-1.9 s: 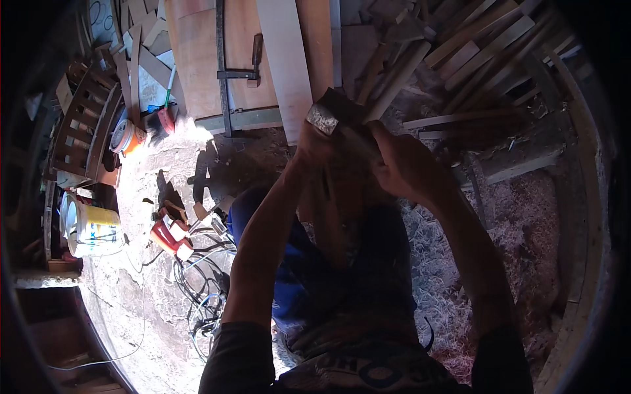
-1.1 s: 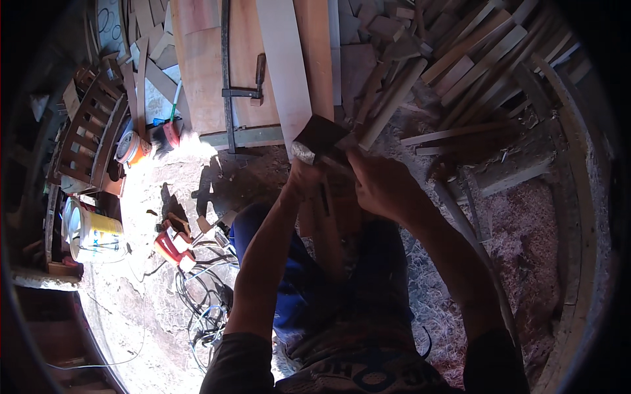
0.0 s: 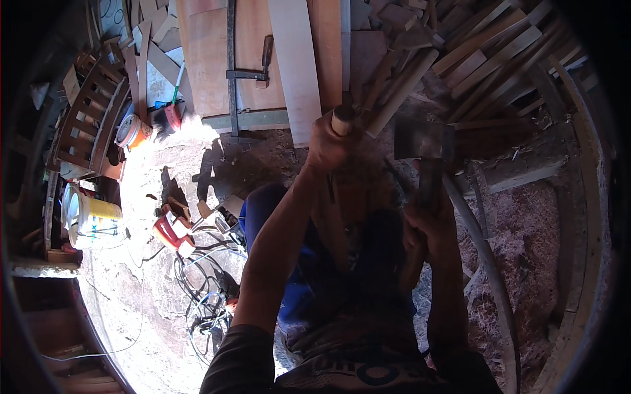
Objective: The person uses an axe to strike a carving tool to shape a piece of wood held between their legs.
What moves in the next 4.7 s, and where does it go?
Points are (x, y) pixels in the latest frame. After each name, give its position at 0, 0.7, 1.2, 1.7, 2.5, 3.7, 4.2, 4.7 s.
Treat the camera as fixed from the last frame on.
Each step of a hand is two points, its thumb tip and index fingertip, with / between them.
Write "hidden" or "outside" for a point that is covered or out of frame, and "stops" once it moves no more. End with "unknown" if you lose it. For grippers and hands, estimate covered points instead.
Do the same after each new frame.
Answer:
axe with wooden handle: (427, 172) (411, 166) (368, 124) (492, 60) (385, 188) (390, 173) (472, 81) (362, 185)
chisel with smooth round wooden handle: (337, 133) (338, 138) (334, 147) (331, 148) (319, 154) (281, 157) (273, 160) (268, 160)
left hand: (361, 129)/(356, 118) (357, 137)/(354, 124) (354, 148)/(352, 136) (353, 153)/(349, 142) (350, 158)/(344, 154) (300, 146)/(293, 143) (294, 148)/(284, 145) (290, 144)/(281, 144)
right hand: (409, 213)/(417, 168) (395, 207)/(406, 164) (383, 171)/(382, 123) (398, 110)/(423, 50) (380, 217)/(380, 189) (360, 179)/(376, 175) (472, 63)/(456, 52) (338, 187)/(352, 178)

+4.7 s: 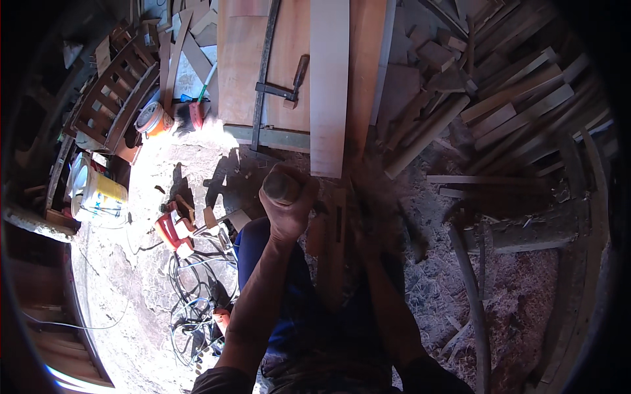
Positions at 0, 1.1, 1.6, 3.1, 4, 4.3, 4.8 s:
axe with wooden handle: (375, 225) (389, 258) (444, 205) (416, 255) (407, 267) (407, 270) (414, 223)
chisel with smooth round wooden handle: (287, 192) (364, 191) (361, 189) (350, 194) (362, 189) stops
left hand: (312, 181)/(303, 179) (382, 194)/(378, 185) (381, 194)/(382, 174) (371, 193)/(366, 193) (382, 192)/(378, 183) stops
right hand: (351, 222)/(366, 215) (371, 283)/(379, 270) (415, 248)/(444, 200) (398, 279)/(418, 249) (387, 296)/(400, 272) (386, 297)/(400, 273) (401, 260)/(419, 218)

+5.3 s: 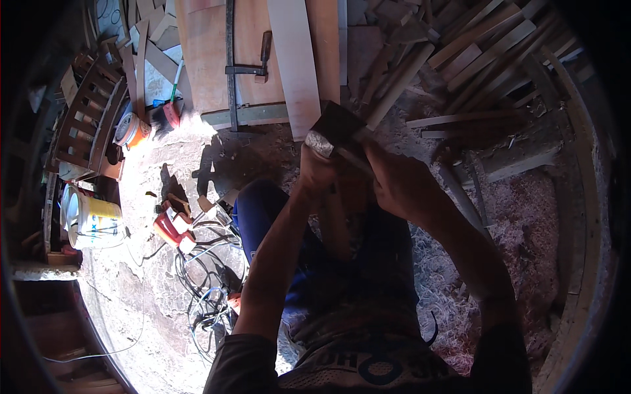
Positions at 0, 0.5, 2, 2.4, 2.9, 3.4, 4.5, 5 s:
axe with wooden handle: (350, 145) (350, 151) (366, 161) (414, 169) (406, 177) (366, 100) (418, 215) (421, 247)
chisel with smooth round wooden handle: hidden hidden (336, 185) (327, 147) (337, 132) (321, 142) (386, 121) (368, 174)
left hand: (350, 153)/(350, 139) (353, 157)/(350, 141) (355, 180)/(353, 172) (348, 139)/(341, 135) (355, 129)/(348, 119) (339, 141)/(336, 131) (395, 127)/(394, 104) (390, 189)/(388, 186)
right hand: (381, 178)/(370, 141) (377, 176)/(366, 142) (388, 192)/(384, 160) (401, 206)/(410, 174) (392, 214)/(399, 185) (380, 156)/(385, 108) (411, 235)/(422, 220) (411, 264)/(424, 251)

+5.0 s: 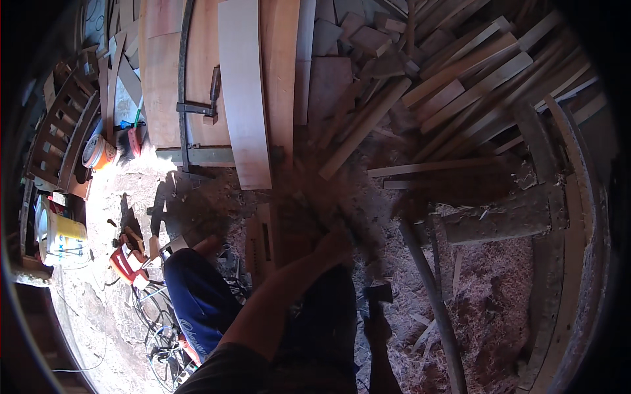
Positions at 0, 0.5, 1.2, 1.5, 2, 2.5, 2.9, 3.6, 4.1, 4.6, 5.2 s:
axe with wooden handle: (377, 303) (372, 304) (371, 298) (356, 292) (343, 295) (319, 275) (246, 232) (218, 149) (252, 107) (253, 111) (265, 97)
chisel with frayed mushroomed handle: (363, 246) (364, 241) (204, 199) (203, 202) (206, 208) (227, 242) (235, 221) (245, 197) (248, 189) (245, 189) (251, 193)
left hand: (344, 246)/(343, 243) (368, 250)/(376, 240) (252, 176)/(239, 167) (253, 180)/(245, 176) (249, 177)/(246, 186) (266, 220)/(264, 213) (263, 200)/(263, 189) (264, 151)/(260, 155) (273, 153)/(272, 155) (272, 160)/(271, 166) (278, 167)/(272, 169)
right hand: (364, 320)/(379, 307) (357, 322)/(375, 307) (362, 302)/(365, 299) (347, 300)/(352, 289) (335, 306)/(340, 297) (311, 305)/(324, 274) (277, 265)/(258, 227) (257, 165)/(249, 146) (273, 127)/(272, 118) (281, 128)/(280, 120) (282, 118)/(284, 107)

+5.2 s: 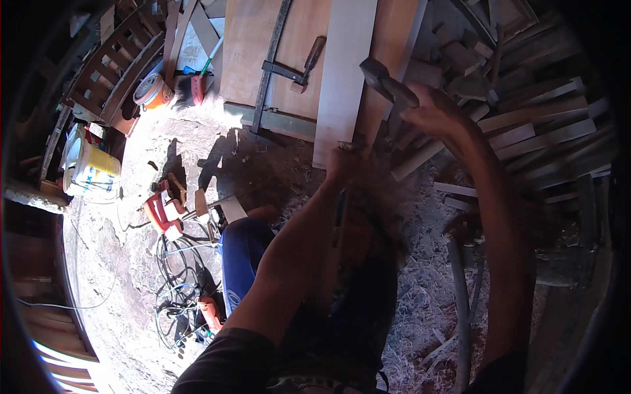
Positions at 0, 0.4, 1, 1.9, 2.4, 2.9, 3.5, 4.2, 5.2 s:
axe with wooden handle: (393, 89) (390, 154) (401, 188) (393, 272) (380, 268) (385, 260) (379, 246) (380, 244) (372, 255)
chisel with frayed mushroomed handle: (344, 175) (353, 188) (353, 189) (358, 172) (339, 175) (308, 174) (318, 206) (335, 210) (345, 231)
left hand: (369, 157)/(361, 157) (376, 173)/(366, 170) (370, 174)/(355, 168) (369, 159)/(346, 146) (361, 159)/(351, 145) (342, 160)/(335, 153) (349, 204)/(345, 198) (359, 207)/(360, 201) (368, 236)/(369, 219)
right hand: (407, 116)/(407, 105) (403, 168)/(400, 156) (399, 205)/(403, 177) (382, 287)/(392, 273) (372, 288)/(387, 270) (368, 279)/(379, 258) (360, 259)/(368, 251) (370, 264)/(380, 251) (381, 291)/(396, 252)

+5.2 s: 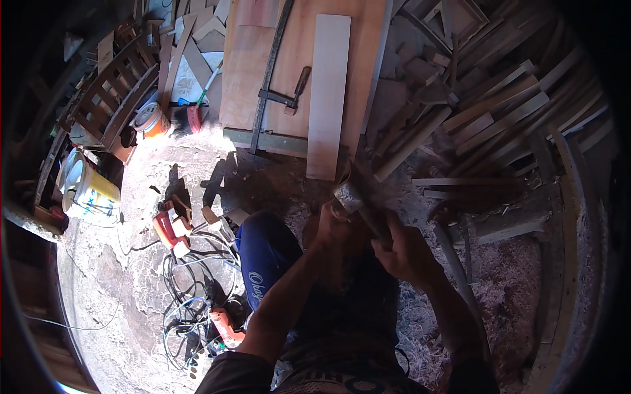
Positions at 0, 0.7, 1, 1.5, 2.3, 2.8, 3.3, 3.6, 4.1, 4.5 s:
axe with wooden handle: (367, 210) (344, 182) (361, 168) (332, 180) (408, 234) (391, 249) (391, 251) (403, 222) (403, 227) (398, 237)
chisel with frayed mushroomed handle: (339, 212) (331, 212) (327, 184) (331, 192) (339, 205) (339, 186) (336, 201) (334, 190) (326, 166) (332, 188)
left hand: (358, 212)/(357, 199) (349, 212)/(351, 207) (344, 182)/(347, 179) (351, 211)/(349, 204) (352, 195)/(350, 194) (361, 182)/(356, 172) (354, 197)/(352, 192) (353, 182)/(352, 176) (341, 154)/(339, 156) (351, 177)/(347, 181)
right hand: (380, 238)/(384, 202) (337, 204)/(340, 180) (349, 187)/(359, 163) (328, 203)/(336, 188) (388, 260)/(396, 246) (374, 277)/(381, 264) (374, 279)/(382, 265) (388, 249)/(402, 223) (383, 258)/(393, 230) (380, 267)/(390, 242)

